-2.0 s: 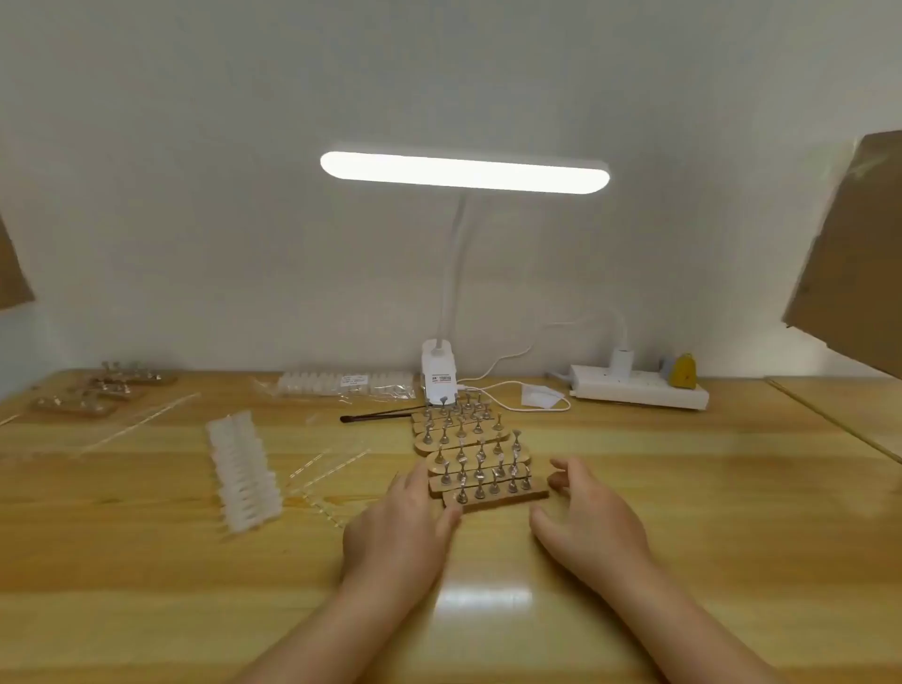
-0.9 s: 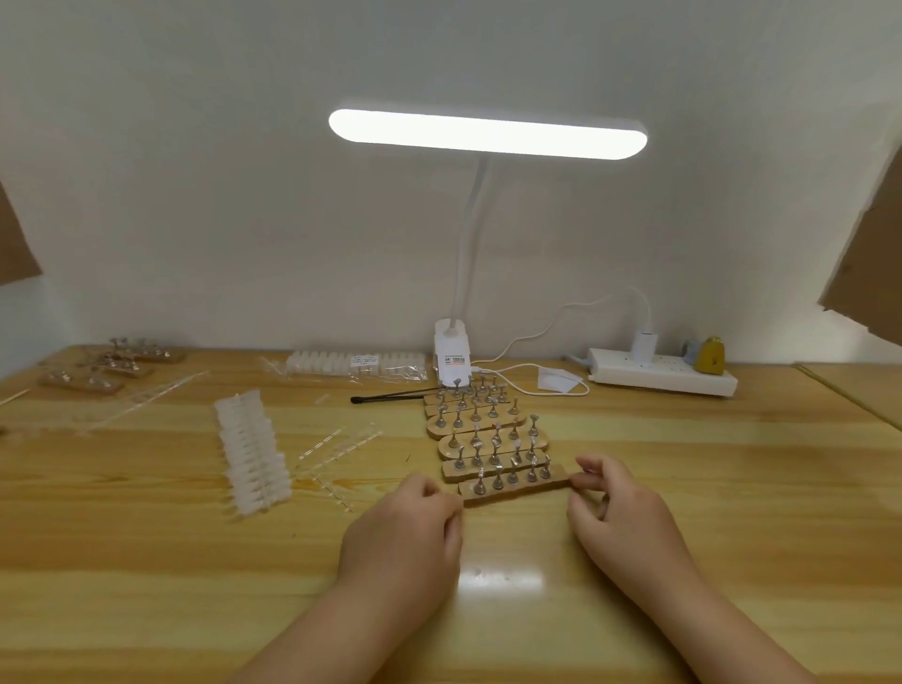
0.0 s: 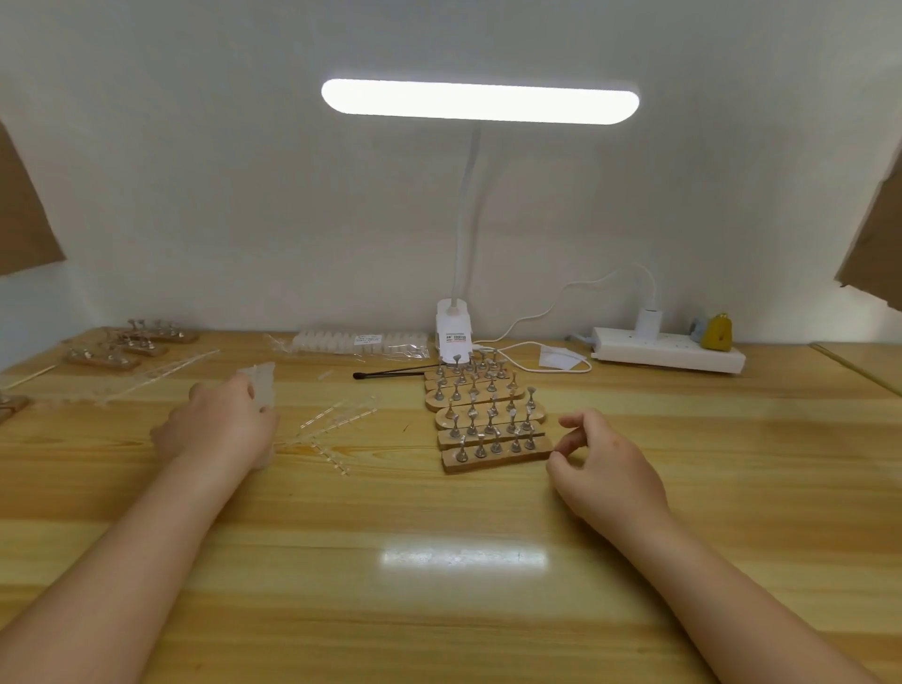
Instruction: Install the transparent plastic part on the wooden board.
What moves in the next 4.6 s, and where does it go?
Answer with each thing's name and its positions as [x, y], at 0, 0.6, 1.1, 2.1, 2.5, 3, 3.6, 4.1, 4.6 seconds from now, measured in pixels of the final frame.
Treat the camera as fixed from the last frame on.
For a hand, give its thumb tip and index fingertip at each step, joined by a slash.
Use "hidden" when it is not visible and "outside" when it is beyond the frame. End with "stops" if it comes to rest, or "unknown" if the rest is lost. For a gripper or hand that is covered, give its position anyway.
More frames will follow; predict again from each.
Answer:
strip of transparent nail tips: [258, 402] [256, 417] [423, 326] [408, 384] [401, 385] [385, 379] [437, 396] [437, 408] [451, 415]
left hand: [261, 402]/[249, 395] [246, 403]/[234, 389] [362, 367]/[378, 327] [431, 397]/[435, 397] [421, 390]/[424, 394] [412, 397]/[411, 407] [439, 400]/[412, 405] [482, 440]/[468, 447] [442, 405]/[444, 420]
right hand: [554, 447]/[556, 414] [525, 449]/[547, 404] [592, 350]/[560, 382] [501, 435]/[492, 422] [496, 425]/[481, 403] [479, 419]/[477, 445] [510, 414]/[490, 410] [482, 428]/[456, 433] [495, 421]/[494, 458]

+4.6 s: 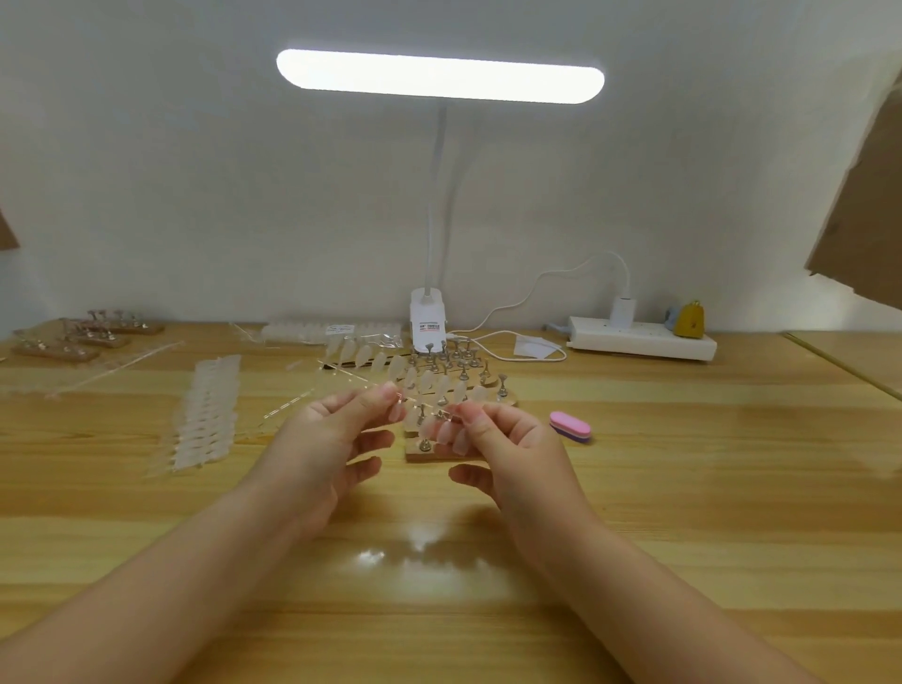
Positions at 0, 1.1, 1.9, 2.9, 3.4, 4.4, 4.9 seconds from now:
strip of transparent nail tips: [404, 395] [393, 404] [303, 375] [358, 416] [359, 418] [363, 407] [402, 419]
left hand: [400, 387]/[405, 404] [376, 407]/[370, 421] [323, 395]/[322, 402] [397, 425]/[401, 431] [399, 431]/[401, 435] [402, 428]/[403, 438] [418, 458]/[423, 469]
right hand: [458, 405]/[456, 442] [439, 419]/[427, 439] [528, 430]/[531, 415] [511, 442]/[498, 424] [500, 447]/[506, 432] [506, 433]/[512, 390] [425, 464]/[430, 475]

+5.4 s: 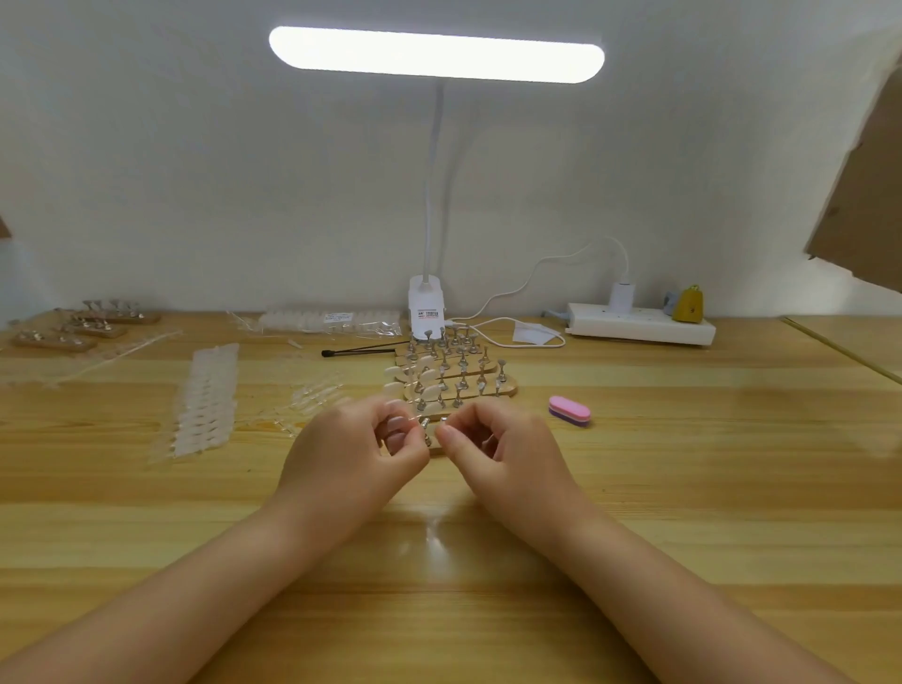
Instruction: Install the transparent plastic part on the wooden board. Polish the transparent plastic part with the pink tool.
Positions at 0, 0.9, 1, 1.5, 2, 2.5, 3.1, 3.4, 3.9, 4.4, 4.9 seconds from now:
wooden board with five metal pegs: [438, 441] [438, 441] [471, 438] [523, 437] [515, 439] stops
strip of transparent nail tips: [410, 388] [324, 403] [324, 415] stops
pink and purple nail buffer: [569, 410] [566, 408] [564, 407] [554, 375] [492, 400] [501, 421] [482, 410] [482, 414] [500, 412] [490, 419] [499, 414]
single transparent nail tip: [435, 429] hidden hidden hidden hidden hidden [506, 415] [508, 413] [514, 408] [512, 413] [514, 416]
left hand: [417, 431]/[397, 452] [422, 433]/[411, 428] [431, 445]/[430, 416] [473, 433]/[479, 412] [486, 394]/[495, 382] [505, 431]/[506, 388] [480, 418]/[481, 390] [480, 421]/[481, 393] [493, 421]/[504, 386] [486, 420]/[494, 395] [499, 422]/[500, 390]
right hand: [437, 432]/[442, 445] [563, 403]/[563, 418] [563, 402]/[564, 418] [552, 384]/[553, 394] [499, 417]/[499, 424] [508, 423]/[509, 430] [513, 421]/[511, 426] [514, 419]/[512, 422] [512, 420]/[514, 425] [518, 417]/[514, 420] [513, 419]/[511, 427]

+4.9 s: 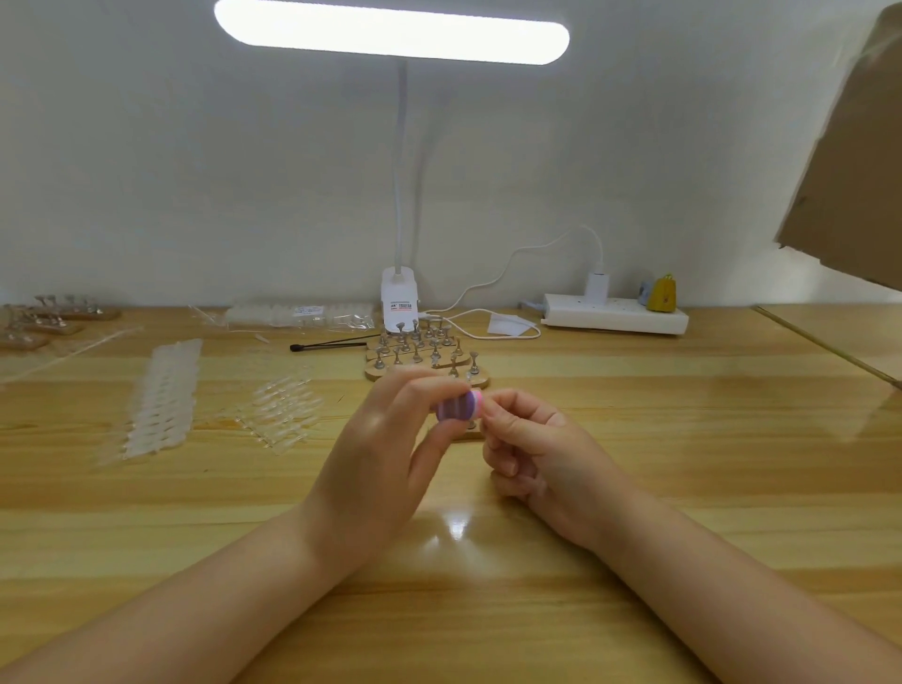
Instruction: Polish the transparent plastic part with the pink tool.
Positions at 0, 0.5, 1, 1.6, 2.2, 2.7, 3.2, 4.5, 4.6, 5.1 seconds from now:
left hand: [461, 415]/[463, 382] [454, 426]/[452, 399] [455, 405]/[465, 376] [455, 408]/[466, 379] [463, 411]/[474, 382] [459, 404]/[459, 377] [460, 427]/[455, 396] [457, 420]/[449, 396] [473, 429]/[467, 400] [458, 412]/[452, 389]

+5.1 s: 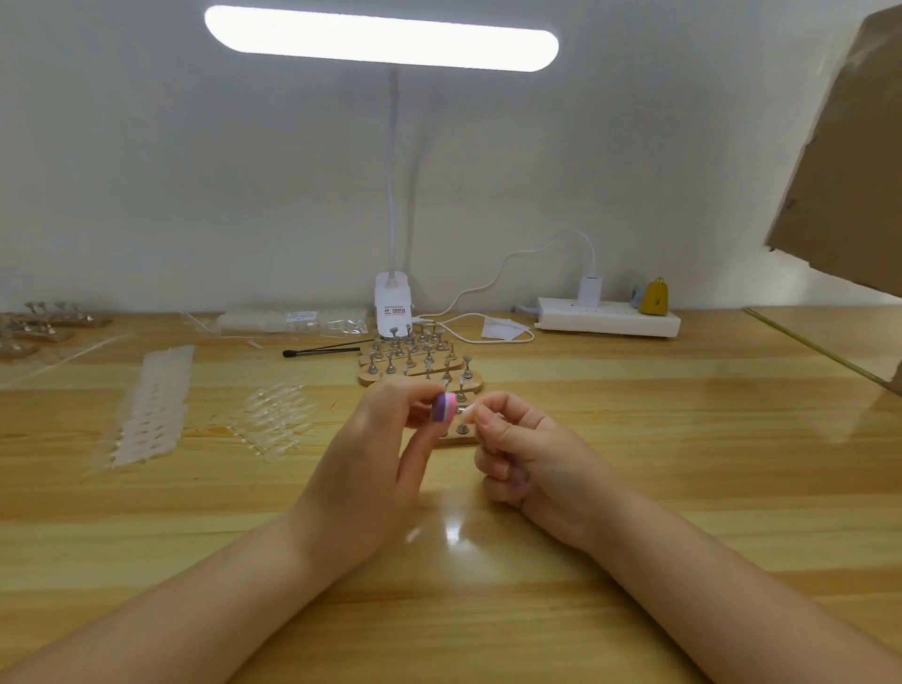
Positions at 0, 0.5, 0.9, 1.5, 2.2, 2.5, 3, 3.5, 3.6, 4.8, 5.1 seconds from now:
single transparent nail tip: [467, 412] [474, 410] [465, 413] [467, 414] [472, 418] [474, 415] [488, 412] [457, 426] [451, 433] [473, 421] [472, 421]
left hand: [452, 416]/[446, 393] [451, 426]/[462, 402] [446, 412]/[448, 379] [452, 416]/[458, 382] [450, 428]/[443, 405] stops
right hand: [473, 418]/[470, 421] [476, 416]/[474, 418] [469, 420]/[469, 422] [469, 423]/[466, 428] [476, 417]/[472, 425] [474, 414]/[476, 427] [490, 400]/[485, 422] [455, 436]/[453, 428] [449, 441]/[445, 432] [478, 413]/[468, 431] [474, 412]/[464, 432]

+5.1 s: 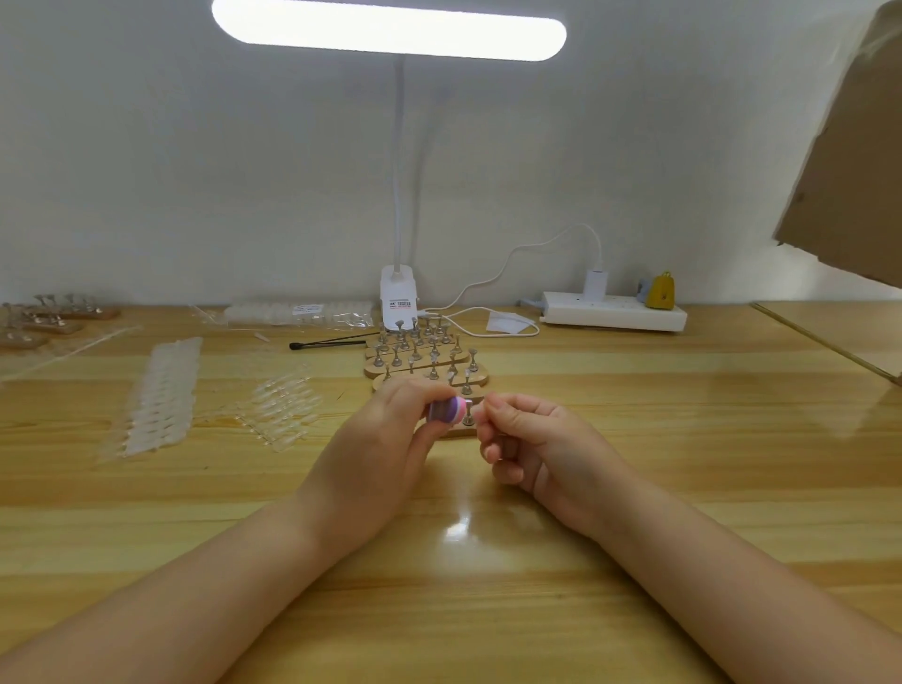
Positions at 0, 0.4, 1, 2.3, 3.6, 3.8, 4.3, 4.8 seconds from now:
pink and purple nail buffer: [448, 410] [455, 409] [457, 404] [462, 405] [418, 431] [411, 434] [399, 432] [414, 438]
single transparent nail tip: [478, 412] [481, 405] [478, 408] [482, 409] [463, 423] [460, 425] [457, 413] [472, 404]
left hand: [452, 417]/[450, 389] [466, 419]/[457, 389] [464, 415]/[463, 383] [466, 413]/[467, 382] [467, 435]/[487, 409] [461, 421]/[463, 416] [449, 403]/[462, 410] [421, 421]/[408, 437]
right hand: [480, 403]/[470, 422] [479, 395]/[478, 421] [480, 405]/[474, 422] [478, 408]/[481, 424] [460, 436]/[458, 437] [461, 438]/[456, 434] [456, 422]/[455, 426] [476, 415]/[463, 413]

